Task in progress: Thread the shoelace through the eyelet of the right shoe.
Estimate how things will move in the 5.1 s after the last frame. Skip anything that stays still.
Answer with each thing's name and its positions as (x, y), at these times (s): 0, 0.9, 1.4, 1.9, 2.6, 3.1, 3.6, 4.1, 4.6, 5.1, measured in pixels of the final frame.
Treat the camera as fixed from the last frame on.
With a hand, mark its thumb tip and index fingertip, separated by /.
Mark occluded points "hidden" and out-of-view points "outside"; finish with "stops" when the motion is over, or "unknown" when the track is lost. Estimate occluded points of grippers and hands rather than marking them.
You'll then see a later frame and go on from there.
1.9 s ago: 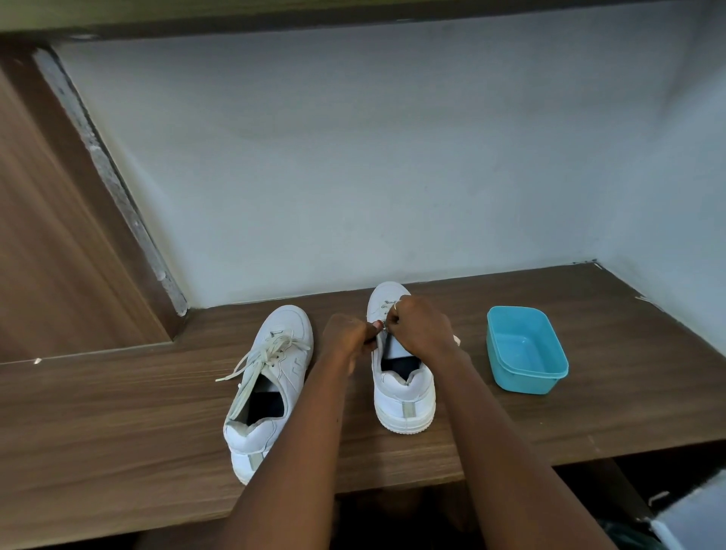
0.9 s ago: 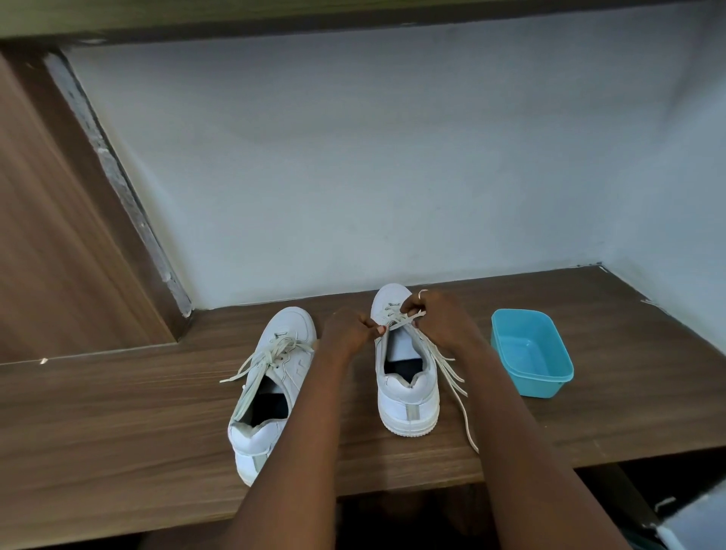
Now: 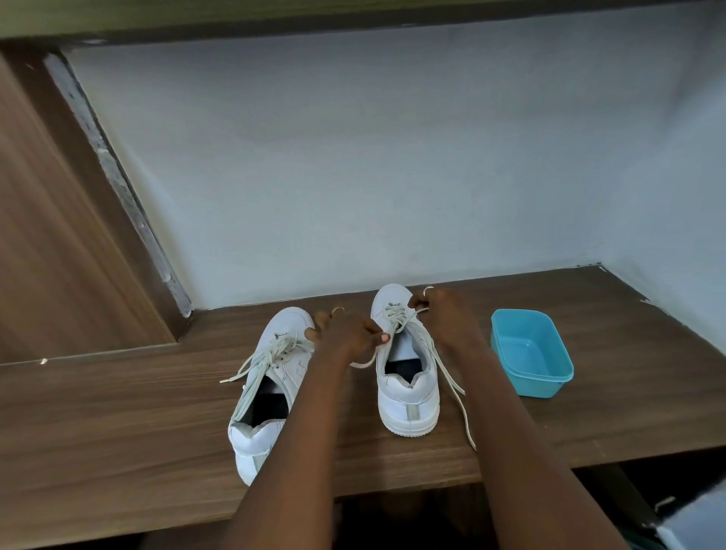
left hand: (387, 333)/(381, 337) (359, 323)/(361, 318) (350, 332)/(338, 335) (353, 349)/(337, 335) (382, 329)/(378, 332) (380, 333)/(378, 329) (374, 320)/(370, 334) (373, 328)/(373, 338) (352, 328)/(356, 339) (388, 320)/(392, 337)
right hand: (427, 314)/(411, 307) (429, 312)/(409, 308) (431, 316)/(409, 309) (412, 315)/(399, 314) (423, 317)/(410, 319) (416, 313)/(405, 316) (406, 324)/(402, 317) (410, 337)/(403, 317) (412, 330)/(428, 335) (409, 317)/(408, 323)

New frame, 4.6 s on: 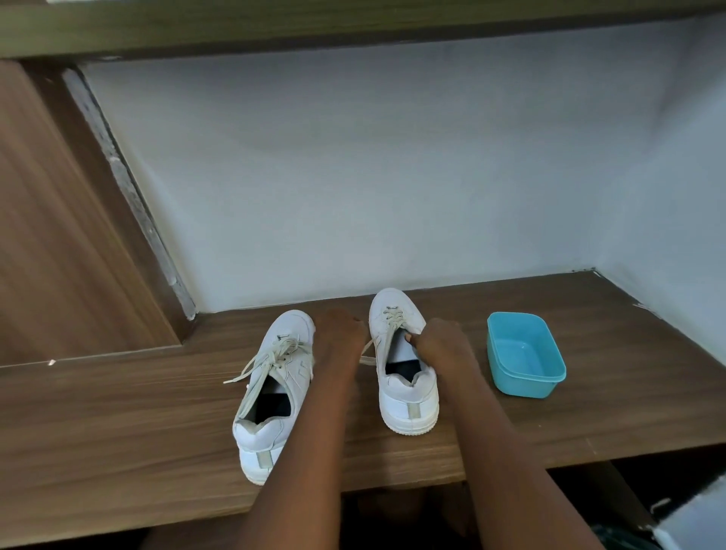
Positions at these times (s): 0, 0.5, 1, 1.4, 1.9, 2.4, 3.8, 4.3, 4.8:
white shoelace: (394, 322) (399, 323) (397, 323) (399, 310) (419, 223) (412, 146) (410, 267) (422, 295) (407, 318)
left hand: (352, 330)/(356, 341) (387, 322)/(391, 338) (372, 324)/(374, 324) (380, 269)/(387, 281) (385, 23)/(398, 30) outside (393, 144)/(392, 138) (388, 338)/(393, 334) (394, 321)/(394, 318)
right hand: (411, 332)/(426, 337) (408, 319)/(406, 325) (411, 314)/(416, 314) (419, 260)/(417, 259) (418, 37)/(425, 36) outside (409, 204)/(399, 204) (446, 250)/(451, 252) (421, 329)/(415, 324)

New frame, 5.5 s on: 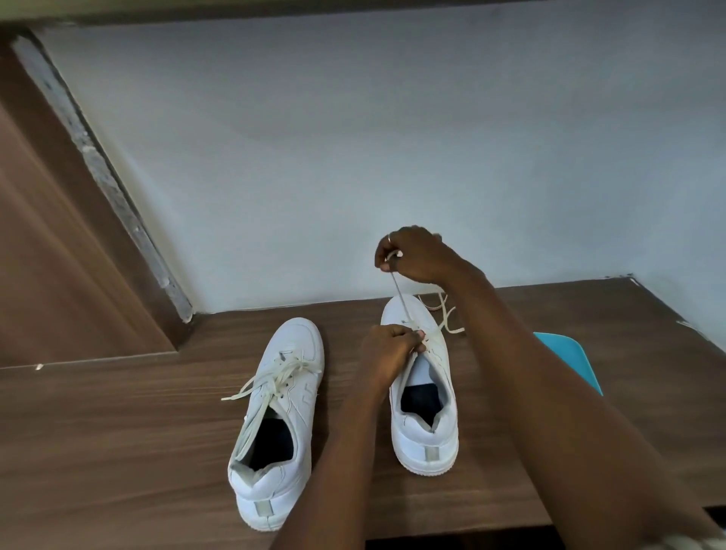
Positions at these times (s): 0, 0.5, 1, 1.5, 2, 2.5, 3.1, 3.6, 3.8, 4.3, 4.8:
white shoelace: (411, 323) (424, 336) (411, 339) (414, 342) (419, 342) (413, 342) (404, 340) (394, 328) (395, 328) (415, 343) (415, 347)
left hand: (419, 331)/(426, 350) (415, 334)/(419, 344) (406, 349)/(396, 339) (424, 349)/(412, 330) (425, 346)/(418, 349) (391, 321)/(395, 331) (377, 302)/(378, 316) (318, 281)/(306, 272) (314, 279)/(295, 284) (410, 339)/(410, 339) (377, 358)/(383, 377)
right hand: (388, 268)/(375, 267) (420, 343)/(418, 333) (422, 334)/(413, 333) (432, 345)/(424, 351) (425, 338)/(420, 345) (436, 342)/(418, 345) (439, 341)/(427, 350) (429, 338)/(420, 345) (434, 342)/(428, 351) (437, 344)/(424, 350) (449, 347)/(437, 355)

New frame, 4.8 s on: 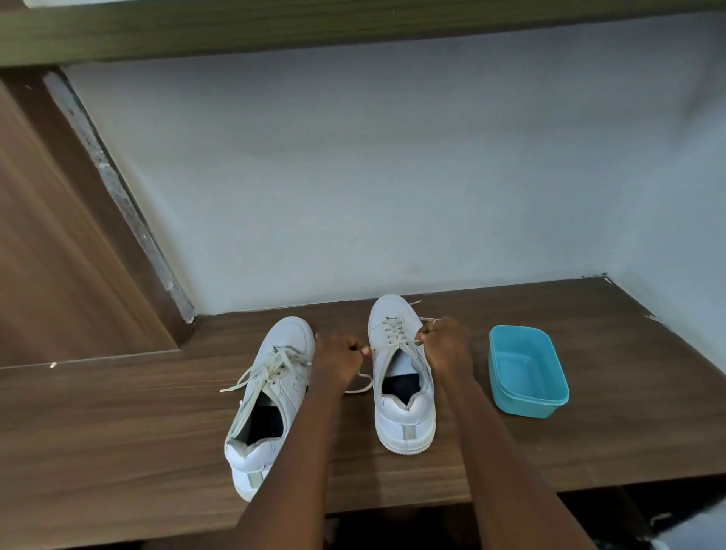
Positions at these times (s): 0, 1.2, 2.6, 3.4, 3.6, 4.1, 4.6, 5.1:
white shoelace: (396, 339) (408, 325) (404, 329) (398, 327) (396, 330) (401, 334) (396, 335) (397, 340)
left hand: (361, 349)/(365, 365) (405, 317)/(411, 326) (392, 315)/(380, 279) (391, 329)/(381, 347) (390, 326)/(391, 335) (399, 327)/(396, 299) (373, 324)/(383, 328) (359, 332)/(366, 338)
right hand: (428, 338)/(417, 346) (406, 301)/(397, 292) (405, 309)/(401, 300) (416, 318)/(402, 313) (416, 329)/(406, 340) (409, 328)/(400, 329) (437, 329)/(422, 333) (441, 326)/(438, 327)

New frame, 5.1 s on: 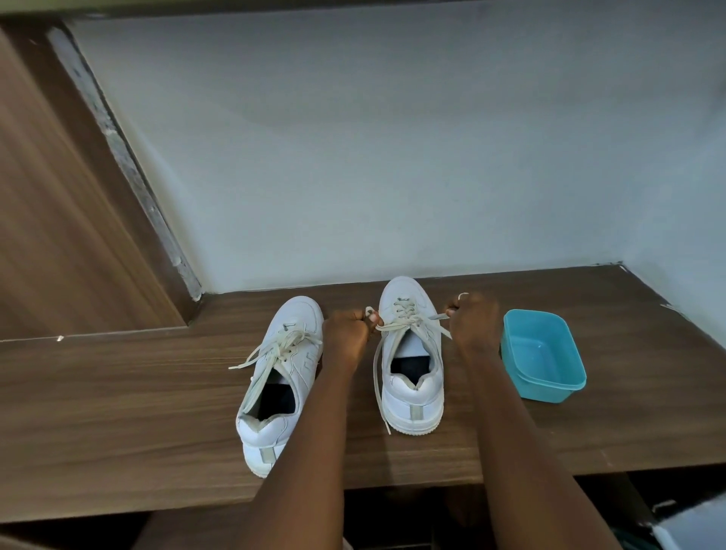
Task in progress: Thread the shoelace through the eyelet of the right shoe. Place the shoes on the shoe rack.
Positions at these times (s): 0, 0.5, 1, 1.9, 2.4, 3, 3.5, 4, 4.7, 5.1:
white sneaker: (280, 383) (280, 383) (280, 383) (323, 351) (329, 340) (390, 337) outside outside outside outside
white sneaker: (411, 357) (411, 357) (403, 358) (408, 353) (406, 341) (476, 339) outside hidden hidden hidden
white shoelace: (410, 321) (410, 322) (392, 325) (406, 330) (404, 321) (481, 318) outside hidden hidden hidden
left hand: (372, 312)/(379, 318) (367, 317)/(379, 327) (372, 329)/(370, 297) (348, 404)/(334, 372) (342, 393)/(336, 387) (417, 433)/(402, 433) outside outside outside (560, 363)/(533, 343)
right hand: (455, 309)/(451, 309) (458, 312)/(455, 311) (419, 336)/(415, 319) (392, 397)/(396, 377) (386, 383)/(382, 381) (428, 480)/(443, 490) outside unknown

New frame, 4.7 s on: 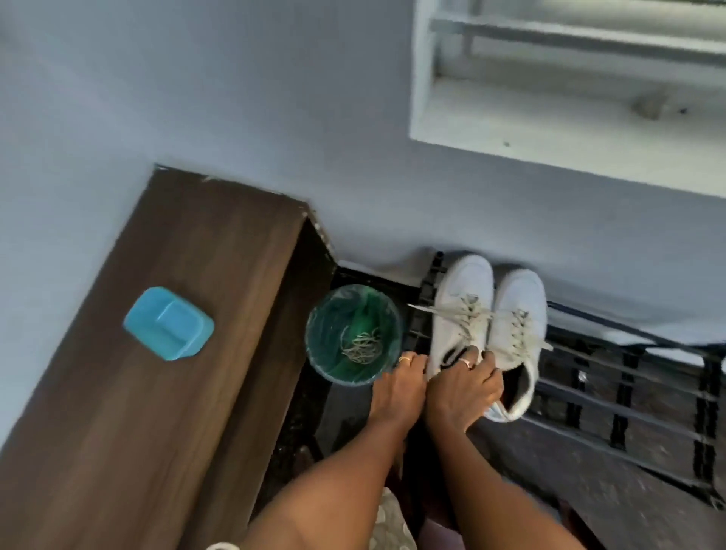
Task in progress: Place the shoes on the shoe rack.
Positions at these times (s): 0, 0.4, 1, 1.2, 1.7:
turquoise plastic container: (168, 323) (168, 323) (181, 263) (201, 215) (212, 198)
left hand: (423, 369)/(423, 356) (166, 343)/(147, 343) (159, 280)/(153, 283) (184, 224)/(170, 229) (193, 201)/(180, 221)
right hand: (450, 376)/(463, 359) (205, 335)/(231, 331) (206, 268)/(214, 261) (229, 210)/(236, 212) (240, 196)/(250, 208)

